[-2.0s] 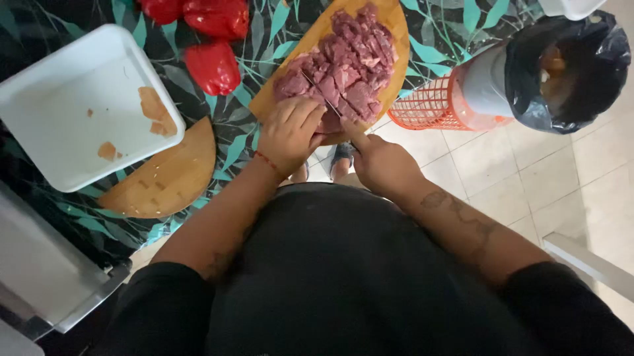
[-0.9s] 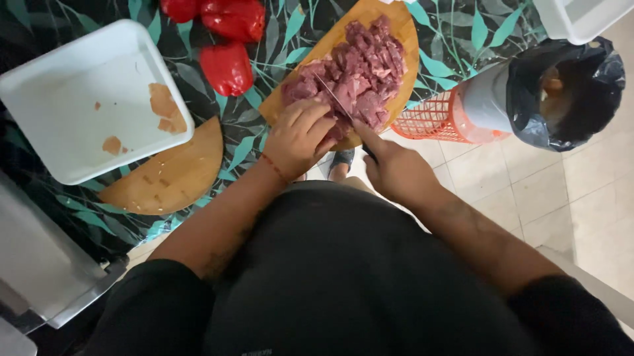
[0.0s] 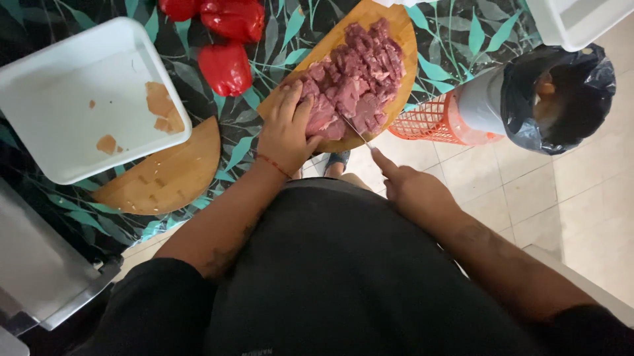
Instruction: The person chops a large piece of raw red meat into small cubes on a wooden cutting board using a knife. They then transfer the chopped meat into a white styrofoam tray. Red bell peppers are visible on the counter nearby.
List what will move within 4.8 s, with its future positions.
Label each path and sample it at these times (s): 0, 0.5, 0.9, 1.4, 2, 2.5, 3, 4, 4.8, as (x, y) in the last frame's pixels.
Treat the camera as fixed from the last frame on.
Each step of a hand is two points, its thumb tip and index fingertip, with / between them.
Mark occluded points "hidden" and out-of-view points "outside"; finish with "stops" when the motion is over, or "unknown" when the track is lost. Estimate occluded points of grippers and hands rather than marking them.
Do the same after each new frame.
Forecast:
black-handled kitchen knife: (368, 145) (373, 145) (354, 129) (327, 125) (320, 119) (325, 119) (327, 122) (322, 115) (318, 109)
left hand: (320, 137)/(311, 96) (332, 149)/(315, 96) (324, 131)/(302, 90) (317, 121)/(297, 88) (317, 114)/(304, 91) (314, 107)/(306, 96) (310, 105)/(303, 96) (310, 102)/(307, 93) (309, 102)/(305, 99)
right hand: (389, 184)/(375, 149) (389, 187)/(380, 146) (367, 173)/(360, 132) (341, 163)/(334, 133) (329, 158)/(323, 127) (342, 160)/(333, 122) (347, 163)/(332, 129) (339, 160)/(329, 117) (337, 161)/(323, 110)

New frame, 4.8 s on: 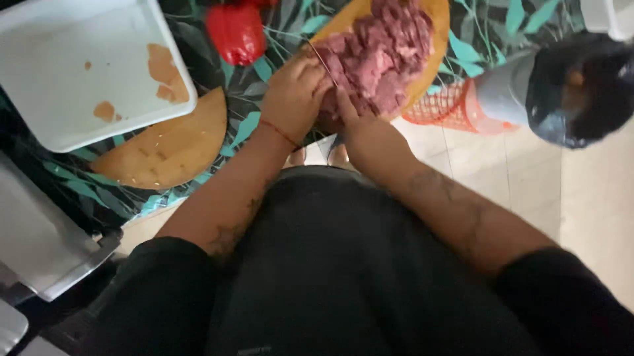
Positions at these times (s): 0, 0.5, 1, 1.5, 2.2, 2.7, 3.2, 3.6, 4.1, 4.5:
black-handled kitchen knife: (337, 86) (347, 98) (352, 98) (351, 100) (357, 112) (349, 102) (363, 126) (368, 132) (393, 158) (400, 156)
left hand: (328, 77)/(324, 74) (336, 86)/(322, 71) (340, 124)/(339, 112) (345, 107)/(339, 109) (346, 106)/(340, 110) (347, 100)/(341, 105) (352, 105)/(338, 111) (355, 114)/(338, 110) (350, 119)/(330, 115) (341, 124)/(335, 114)
right hand: (354, 145)/(342, 87) (359, 144)/(353, 103) (370, 139)/(354, 110) (371, 146)/(357, 109) (375, 157)/(363, 117) (365, 149)/(356, 109) (377, 166)/(368, 129) (380, 170)/(372, 136) (413, 198)/(400, 161) (413, 196)/(406, 155)

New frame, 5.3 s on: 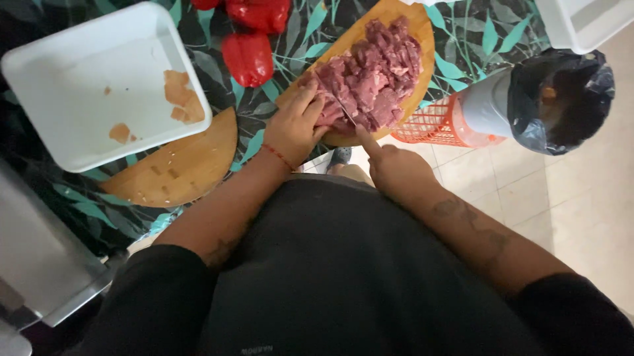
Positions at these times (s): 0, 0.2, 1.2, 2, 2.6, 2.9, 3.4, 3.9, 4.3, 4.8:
black-handled kitchen knife: (356, 126) (384, 154) (473, 159) (490, 180) (348, 126) (340, 126) (333, 119) (329, 115) (333, 122) (336, 122)
raw red meat pieces: (367, 77) (367, 77) (376, 87) (382, 80) (363, 83) stops
left hand: (330, 125)/(324, 95) (332, 124)/(324, 92) (382, 146)/(384, 147) (354, 121)/(364, 99) (322, 121)/(315, 97) (325, 116)/(314, 98) (318, 107)/(311, 94) (316, 107)/(309, 95) (320, 107)/(310, 94) (324, 110)/(315, 103)
right hand: (374, 162)/(360, 131) (405, 190)/(390, 155) (499, 196)/(480, 158) (504, 218)/(496, 181) (364, 168)/(355, 127) (354, 168)/(344, 127) (347, 160)/(337, 119) (346, 158)/(332, 117) (346, 173)/(337, 124) (357, 172)/(340, 123)

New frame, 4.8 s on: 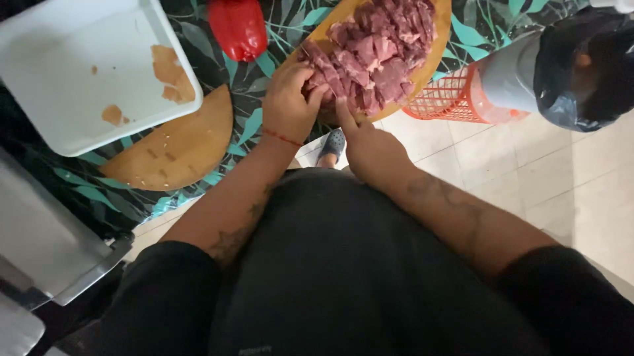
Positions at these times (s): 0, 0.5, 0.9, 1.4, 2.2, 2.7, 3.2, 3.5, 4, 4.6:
black-handled kitchen knife: (338, 98) (342, 101) (338, 103) (352, 120) (411, 169) (340, 118) (325, 112) (314, 98) (322, 103) (327, 107)
left hand: (324, 85)/(314, 77) (335, 104)/(332, 93) (334, 102)/(328, 98) (338, 106)/(329, 98) (337, 111)/(332, 102) (313, 105)/(300, 89) (316, 101)/(304, 88) (312, 96)/(302, 86) (312, 96)/(302, 84) (321, 109)/(307, 88)
right hand: (361, 153)/(342, 98) (357, 143)/(346, 100) (348, 143)/(335, 101) (367, 160)/(356, 123) (434, 207)/(418, 168) (358, 162)/(347, 121) (343, 153)/(329, 113) (337, 144)/(316, 99) (342, 147)/(329, 108) (345, 150)/(333, 111)

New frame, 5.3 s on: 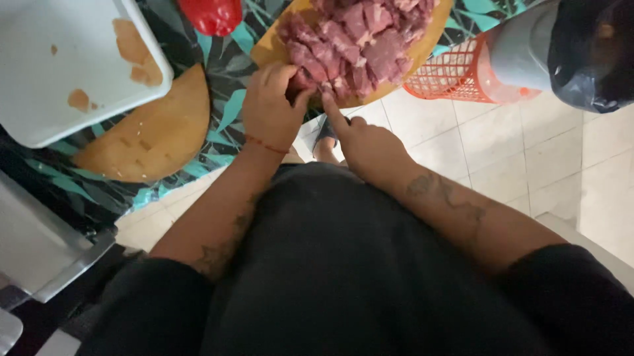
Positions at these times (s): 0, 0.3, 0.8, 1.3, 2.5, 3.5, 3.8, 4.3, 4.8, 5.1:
black-handled kitchen knife: (324, 94) (327, 97) (381, 144) (484, 140) outside (561, 35) (537, 32) (504, 5) (469, 15) outside
raw red meat pieces: (357, 44) (357, 44) (357, 44) (357, 44) (421, 24) outside outside outside stops
left hand: (311, 88)/(298, 75) (323, 95)/(299, 72) (316, 92)/(294, 69) (301, 98)/(285, 76) (415, 31)/outside outside outside outside outside outside
right hand: (327, 146)/(326, 94) (337, 148)/(332, 100) (409, 187)/(387, 143) (475, 182)/(490, 152) (529, 42)/(521, 24) (552, 85)/(547, 68) (535, 79)/(527, 62) (502, 67)/(507, 10) (468, 74)/(472, 21) (463, 55)/outside

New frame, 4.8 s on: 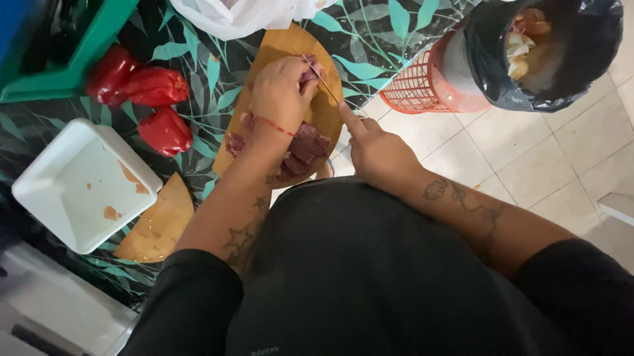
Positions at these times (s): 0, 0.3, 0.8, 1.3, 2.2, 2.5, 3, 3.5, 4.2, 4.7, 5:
black-handled kitchen knife: (338, 103) (321, 82) (323, 84) (347, 118) (328, 110) (316, 96) (313, 95) (313, 90) (315, 93) (324, 106) (340, 121)
left hand: (311, 81)/(301, 82) (310, 79)/(306, 78) (310, 82)/(301, 82) (304, 71)/(294, 76) (303, 85)/(290, 73) (301, 85)/(291, 88) (298, 79)/(283, 90) (302, 82)/(299, 78) (306, 92)/(292, 86) (296, 85)/(295, 75) (294, 80)/(287, 79)
right hand: (354, 144)/(343, 105) (346, 130)/(329, 89) (344, 130)/(328, 86) (356, 164)/(353, 121) (340, 152)/(332, 110) (332, 139)/(322, 98) (322, 135)/(316, 96) (327, 137)/(318, 93) (345, 142)/(317, 94) (350, 151)/(328, 108) (352, 163)/(344, 122)

